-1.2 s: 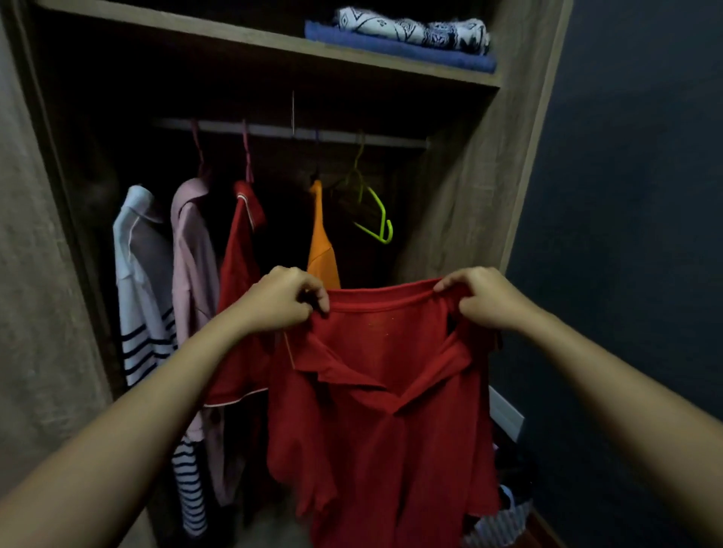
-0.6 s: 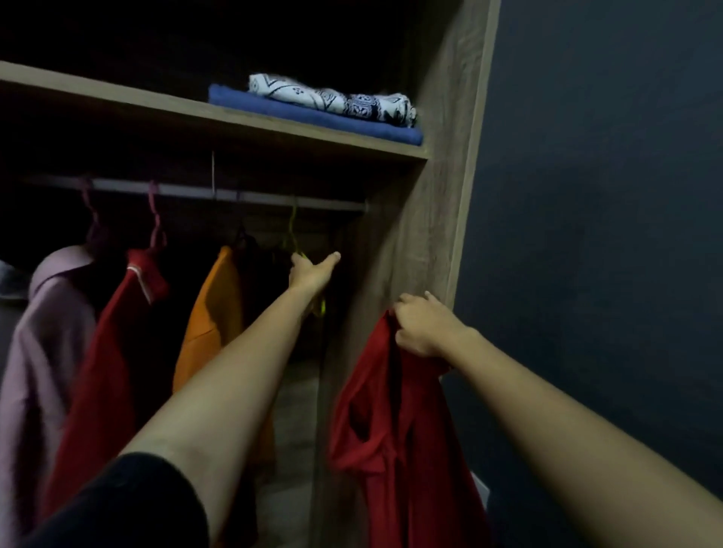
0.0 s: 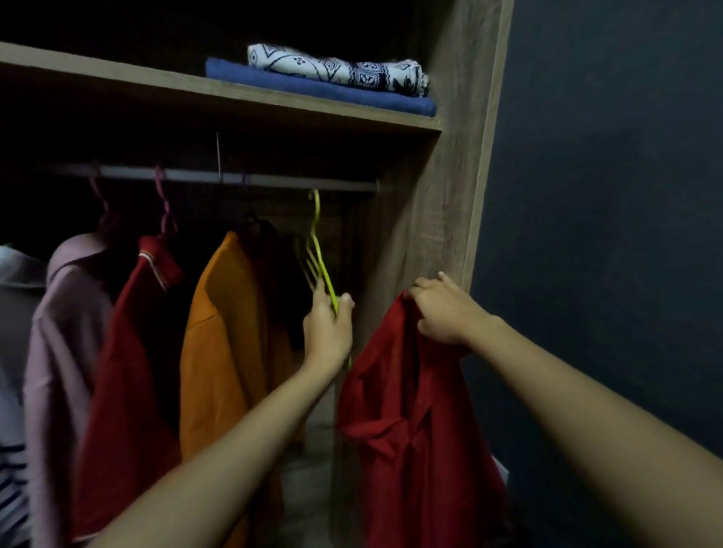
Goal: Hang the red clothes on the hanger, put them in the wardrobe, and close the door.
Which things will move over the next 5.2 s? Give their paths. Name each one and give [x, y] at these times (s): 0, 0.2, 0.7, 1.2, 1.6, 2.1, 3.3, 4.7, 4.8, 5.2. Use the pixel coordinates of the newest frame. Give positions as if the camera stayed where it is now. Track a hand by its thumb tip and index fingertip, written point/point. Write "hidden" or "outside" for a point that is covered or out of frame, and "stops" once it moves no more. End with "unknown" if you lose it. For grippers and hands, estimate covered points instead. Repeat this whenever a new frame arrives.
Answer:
red polo shirt: [416, 429] [417, 438] [380, 443] [348, 489] [393, 490] [397, 510] [268, 516] [332, 405] [343, 390] [346, 341]
lime green plastic hanger: [321, 262] [306, 304] [221, 367] [267, 365] [257, 334] [318, 350] [273, 353] [344, 249] [341, 238] [326, 215]
left hand: [344, 294]/[324, 276] [293, 368]/[292, 341] [98, 436]/[111, 413] [137, 422]/[157, 379] [329, 546]/[320, 491] [227, 536]/[237, 460] [119, 387]/[129, 376] [265, 263]/[236, 255] [262, 266]/[224, 247] [271, 280]/[277, 249]
right hand: [421, 319]/[410, 294] [420, 319]/[402, 288] [388, 316]/[393, 282] [288, 331]/[313, 333] [266, 286]/[306, 306] [336, 308]/[372, 330] [378, 338]/[361, 339] [295, 282]/[330, 257] [305, 291]/[334, 250] [320, 252]/[323, 222]

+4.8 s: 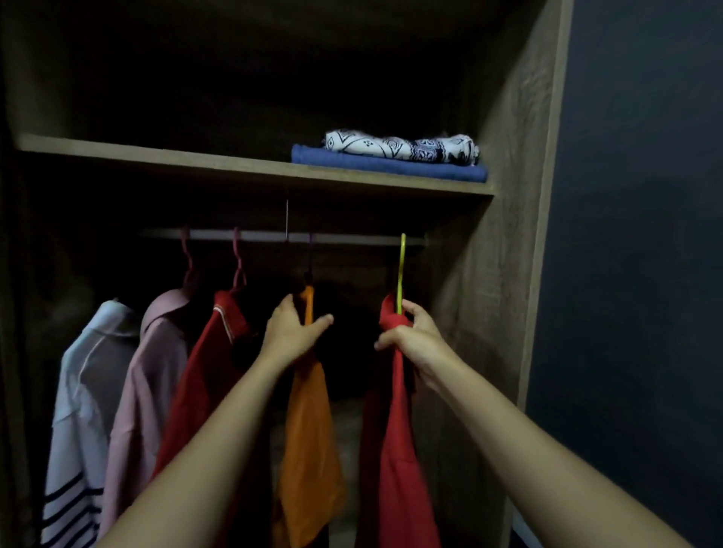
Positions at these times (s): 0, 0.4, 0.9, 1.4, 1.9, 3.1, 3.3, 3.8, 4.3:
red polo shirt: [398, 446] [398, 393] [380, 400] [388, 424] [388, 424] [388, 424] [388, 424] hidden hidden
lime green plastic hanger: [400, 294] [382, 270] [376, 276] [375, 266] [375, 266] hidden hidden hidden hidden
wooden sliding wardrobe door: outside outside outside outside outside outside [59, 512] [352, 494] [422, 485]
left hand: [329, 320]/[294, 301] [334, 333]/[338, 302] [334, 321]/[332, 290] [257, 371]/[252, 335] outside/[27, 480] [226, 490]/[265, 451] [305, 474]/[334, 441] [424, 453]/[443, 423] [460, 450]/[474, 422]
right hand: [370, 346]/[393, 305] [380, 307]/[379, 277] [370, 308]/[376, 285] [295, 436]/[282, 400] outside outside outside outside outside

